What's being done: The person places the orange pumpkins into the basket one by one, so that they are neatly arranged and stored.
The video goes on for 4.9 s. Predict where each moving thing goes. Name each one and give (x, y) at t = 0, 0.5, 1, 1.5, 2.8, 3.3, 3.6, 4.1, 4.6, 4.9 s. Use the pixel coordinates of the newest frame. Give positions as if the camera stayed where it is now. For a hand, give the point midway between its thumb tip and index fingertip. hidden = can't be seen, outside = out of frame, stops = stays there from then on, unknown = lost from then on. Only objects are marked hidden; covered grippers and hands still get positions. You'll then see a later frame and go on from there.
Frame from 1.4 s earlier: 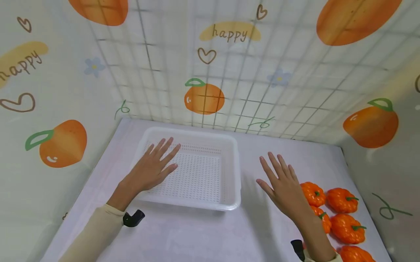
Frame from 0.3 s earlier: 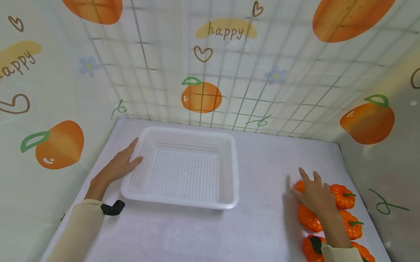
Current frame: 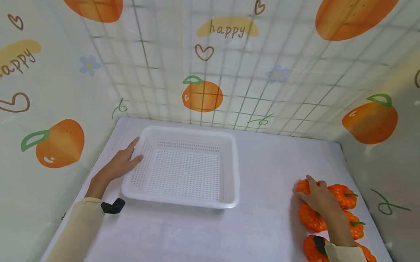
white plastic basket: (183, 167) (187, 169) (201, 178) (212, 186) (221, 192) stops
orange pumpkin: (307, 191) (304, 181) (292, 162) (282, 156) (205, 164) (196, 169) (193, 172) stops
left hand: (157, 146) (160, 148) (171, 155) (179, 161) (188, 165) stops
right hand: (311, 182) (309, 176) (298, 158) (290, 154) (215, 164) (206, 169) (203, 170) (202, 173) (202, 171) (220, 162)

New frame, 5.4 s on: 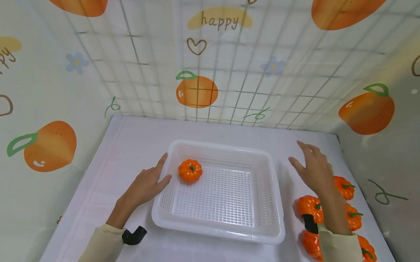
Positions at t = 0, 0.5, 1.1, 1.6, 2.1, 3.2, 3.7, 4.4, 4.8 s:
orange pumpkin: (342, 188) (342, 188) (335, 187) (330, 171) (311, 151) (234, 148) (220, 157) (215, 172) (215, 175)
right hand: (300, 148) (342, 172) (338, 180) (336, 168) (315, 147) (241, 146) (227, 158) (223, 173) (223, 177)

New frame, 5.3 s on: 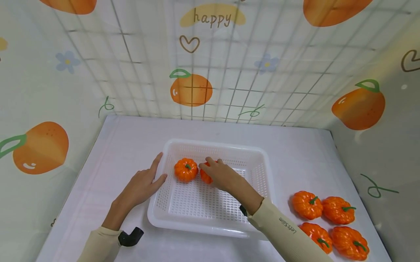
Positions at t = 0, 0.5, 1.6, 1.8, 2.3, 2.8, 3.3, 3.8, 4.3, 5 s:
orange pumpkin: (306, 205) (306, 205) (306, 205) (306, 205) (306, 205) (306, 205) (308, 203) (308, 203) (307, 199) (302, 190)
right hand: (219, 174) (218, 171) (257, 153) (273, 153) (296, 179) (303, 189) (305, 195) (306, 197) (305, 194) (304, 186)

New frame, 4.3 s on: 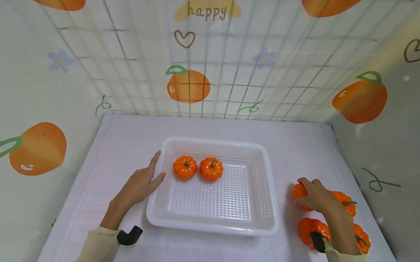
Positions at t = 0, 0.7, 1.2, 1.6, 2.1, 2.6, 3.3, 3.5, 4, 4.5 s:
orange pumpkin: (306, 196) (302, 187) (296, 169) (285, 158) (272, 151) (256, 152) (244, 158) (242, 160) (238, 164) (237, 169)
right hand: (305, 190) (303, 182) (299, 165) (290, 155) (277, 148) (263, 150) (251, 158) (249, 160) (246, 164) (244, 167)

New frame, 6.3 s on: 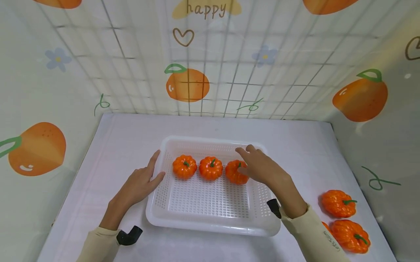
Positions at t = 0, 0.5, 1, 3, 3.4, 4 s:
orange pumpkin: (338, 204) (338, 204) (338, 204) (336, 202) (333, 193) (322, 176)
right hand: (250, 159) (273, 148) (310, 159) (338, 193) (334, 184) (325, 171)

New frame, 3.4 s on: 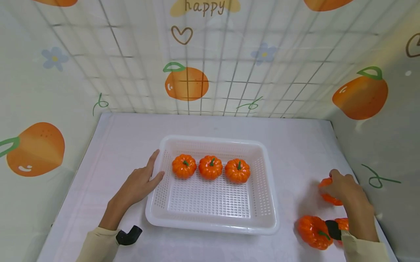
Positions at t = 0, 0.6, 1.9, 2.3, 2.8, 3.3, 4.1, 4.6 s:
orange pumpkin: (333, 191) (322, 175) (281, 151) (263, 149) (244, 149) (212, 164) (193, 184) (185, 195)
right hand: (334, 182) (325, 170) (285, 148) (267, 146) (248, 149) (221, 163) (202, 182) (194, 194)

